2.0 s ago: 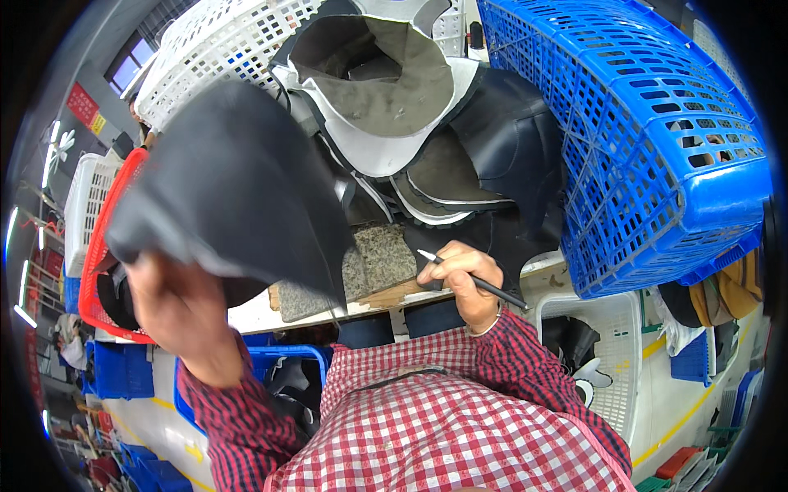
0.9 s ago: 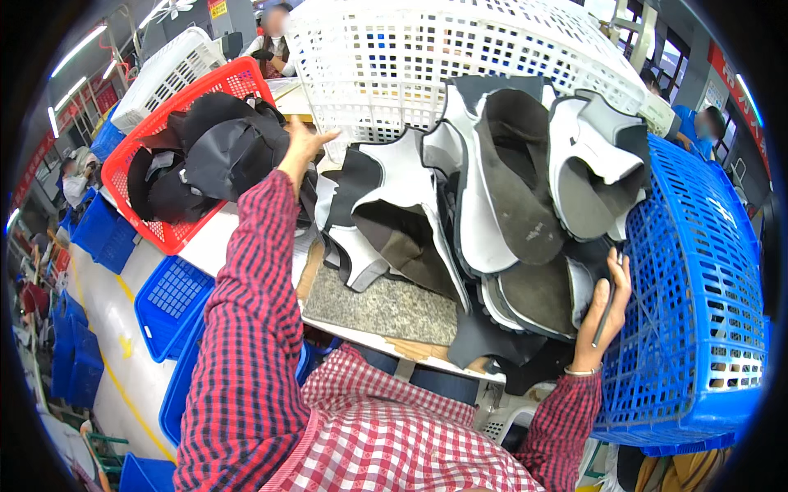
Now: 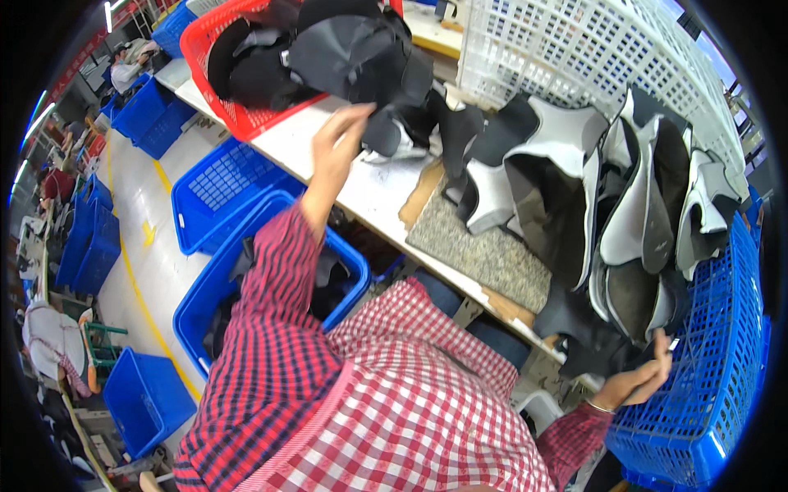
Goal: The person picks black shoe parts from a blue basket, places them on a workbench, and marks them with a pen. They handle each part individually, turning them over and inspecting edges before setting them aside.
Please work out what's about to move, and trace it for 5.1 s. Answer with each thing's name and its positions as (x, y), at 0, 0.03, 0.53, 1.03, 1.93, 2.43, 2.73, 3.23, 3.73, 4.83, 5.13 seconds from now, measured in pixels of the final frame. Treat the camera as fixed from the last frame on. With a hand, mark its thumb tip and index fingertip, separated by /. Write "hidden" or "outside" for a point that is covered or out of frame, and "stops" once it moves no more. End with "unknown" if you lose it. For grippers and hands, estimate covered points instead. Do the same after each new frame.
black marking pen: (666, 353) (650, 354) (538, 303) (541, 302) (519, 296) (529, 285) (515, 264) (495, 249) (496, 245) (515, 264) (516, 274)
black shoe upper with grey lining: (348, 58) (348, 58) (348, 58) (348, 58) (336, 14) (434, 172) (436, 183) (433, 177) (430, 178) (279, 53) (302, 77)
left hand: (364, 120)/(368, 105) (343, 164)/(347, 152) (326, 352)/(325, 354) (337, 325)/(335, 328) outside (416, 239)/(437, 219) (461, 240)/(461, 208) (452, 206)/(466, 198) (457, 207)/(467, 197) (218, 75)/(214, 69) (293, 116)/(272, 109)
right hand: (655, 361)/(666, 338) (631, 358)/(640, 338) (535, 289)/(534, 282) (539, 287)/(540, 279) (514, 276)/(514, 269) (518, 253)/(505, 243) (486, 236)/(491, 243) (466, 229)/(476, 237) (468, 229)/(475, 237) (490, 247)/(496, 257) (488, 254)/(495, 263)

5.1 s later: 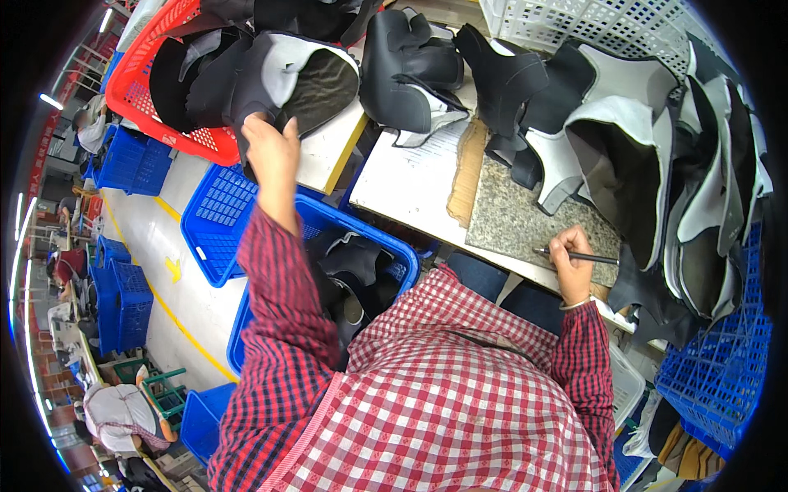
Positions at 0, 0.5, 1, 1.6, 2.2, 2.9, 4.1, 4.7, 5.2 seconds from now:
black marking pen: (581, 256) (576, 251) (569, 255) (575, 240) (558, 231) (550, 221) (611, 298) (635, 256) (631, 245)
black shoe upper with grey lining: (293, 84) (299, 99) stops
black shoe upper with grey lining: (410, 76) (434, 50) (432, 46) (396, 12) (484, 162) (484, 172) (504, 141) stops
stack of black and white shoe uppers: (696, 280) (696, 280) (696, 280) (696, 280) (696, 280) (696, 280) (696, 280) (682, 271) (677, 257)
left hand: (299, 129)/(271, 129) (391, 47)/(391, 55) (389, 34)/(385, 48) (395, 35)/(408, 23) (491, 217)/(481, 198) (492, 234)/(473, 215) (625, 215)/(622, 226) (683, 178)/(680, 192) (684, 146)/(685, 166)
right hand: (551, 239)/(559, 247) (547, 233)/(555, 241) (541, 236)/(549, 244) (553, 221)/(556, 218) (525, 209)/(532, 208) (516, 208)/(527, 216) (605, 316)/(604, 300) (638, 273)/(638, 251) (633, 266)/(631, 257)

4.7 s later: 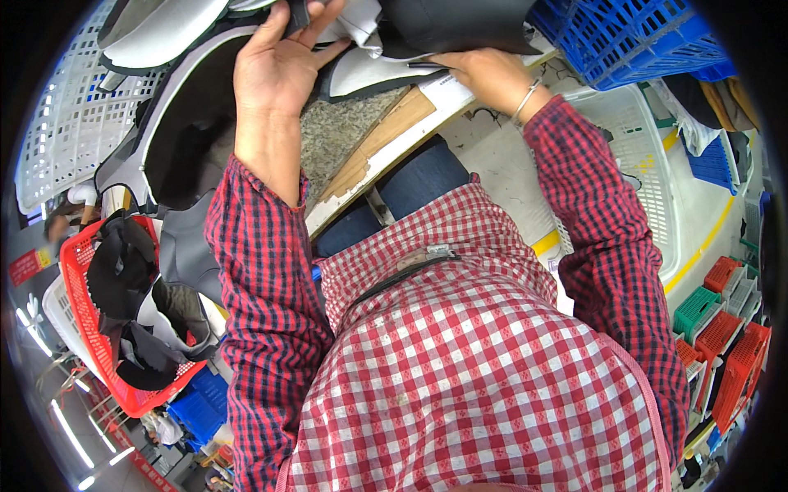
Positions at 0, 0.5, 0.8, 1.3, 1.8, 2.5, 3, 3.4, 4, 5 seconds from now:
black shoe upper with grey lining: (191, 246) (191, 246) (191, 246) (191, 246) (226, 277) (173, 271) (184, 294) (187, 307) (186, 312) (181, 341)
stack of black and white shoe uppers: (400, 34) (393, 29) (385, 31) (368, 12) stops
left hand: (270, 8)/(292, 10) outside (248, 3)/outside (264, 284)/(265, 270) (228, 254)/(198, 248) (221, 317)/(206, 311) (230, 330)/(219, 330) (245, 346)/(233, 346) (248, 344)/(228, 337) (236, 350)/(224, 343)
right hand: (455, 70)/(426, 58) (447, 71)/(440, 65) (406, 61)/(411, 55) (474, 105)/(467, 85) (474, 159)/(458, 117) (248, 268)/(249, 263) (226, 302)/(225, 285) (241, 281)/(238, 263) (253, 327)/(244, 306) (251, 331)/(205, 271)

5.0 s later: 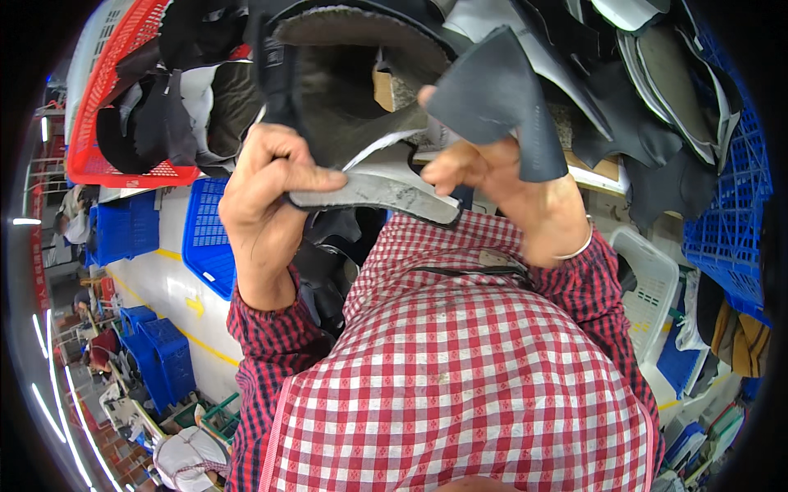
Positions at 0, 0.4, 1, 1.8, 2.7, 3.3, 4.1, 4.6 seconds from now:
black shoe upper with grey lining: (382, 111) (387, 79) (385, 116) (388, 119) (329, 98) (367, 90) (378, 93) (348, 93)
left hand: (327, 197)/(332, 175) (323, 159)/(356, 133) (360, 180)/(375, 143) (371, 187)/(371, 160) (264, 189)/outside (396, 138)/(427, 118) (392, 158)/(418, 147) (366, 182)/(397, 147)
right hand: (542, 207)/(468, 87) (516, 33)/(488, 49) (440, 151)/(427, 139) (443, 176)/(441, 149) (349, 32)/(349, 26) (434, 66)/(416, 80) (450, 76)/(427, 84) (387, 75)/(374, 83)

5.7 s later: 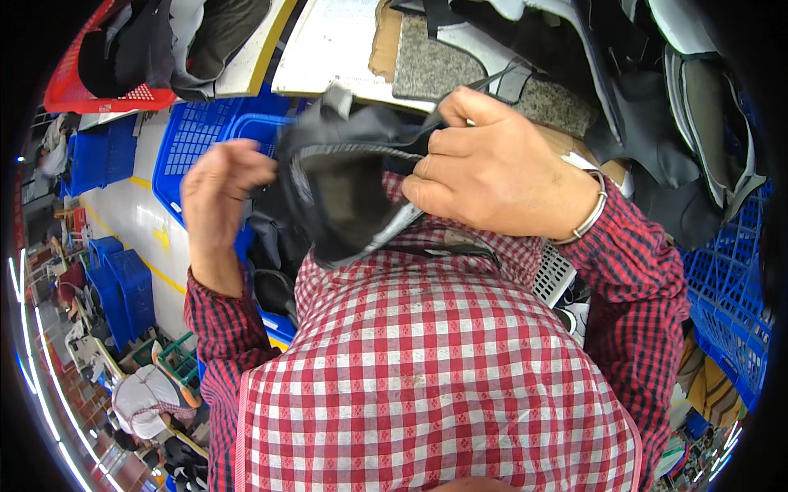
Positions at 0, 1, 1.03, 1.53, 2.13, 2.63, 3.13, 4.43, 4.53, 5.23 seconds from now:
black shoe upper with grey lining: (351, 178) (458, 170) (458, 169) (466, 187) (468, 185) (475, 181) (470, 192) (450, 203) (449, 202) (439, 192)
left hand: (220, 149)/(258, 147) (451, 206)/(464, 194) (453, 203)/(465, 193) (449, 206)/(463, 193) (445, 200)/(464, 189) (464, 206)/(468, 199) (462, 198)/(460, 194) (426, 170)/(443, 168) (424, 171)/(441, 170) (410, 163)/(415, 155)
right hand: (442, 191)/(433, 180) (488, 219)/(490, 212) (486, 216)/(492, 208) (476, 210)/(491, 212) (473, 208)/(487, 210) (476, 209)/(486, 207) (506, 189)/(518, 173) (463, 213)/(463, 205) (460, 209)/(461, 201) (461, 203)/(472, 204)

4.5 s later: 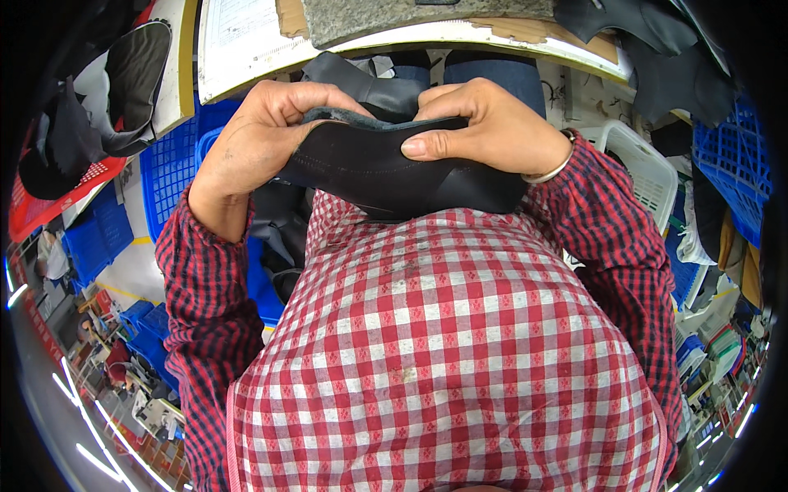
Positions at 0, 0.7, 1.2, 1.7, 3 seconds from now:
left hand: (349, 134)/(369, 124) (333, 131)/(342, 119) (361, 147)/(351, 130) (363, 144)/(352, 130) (376, 152)/(360, 134)
right hand: (409, 157)/(412, 147) (411, 150)/(429, 145) (397, 148)/(395, 120) (407, 144)/(407, 118) (409, 160)/(406, 121)

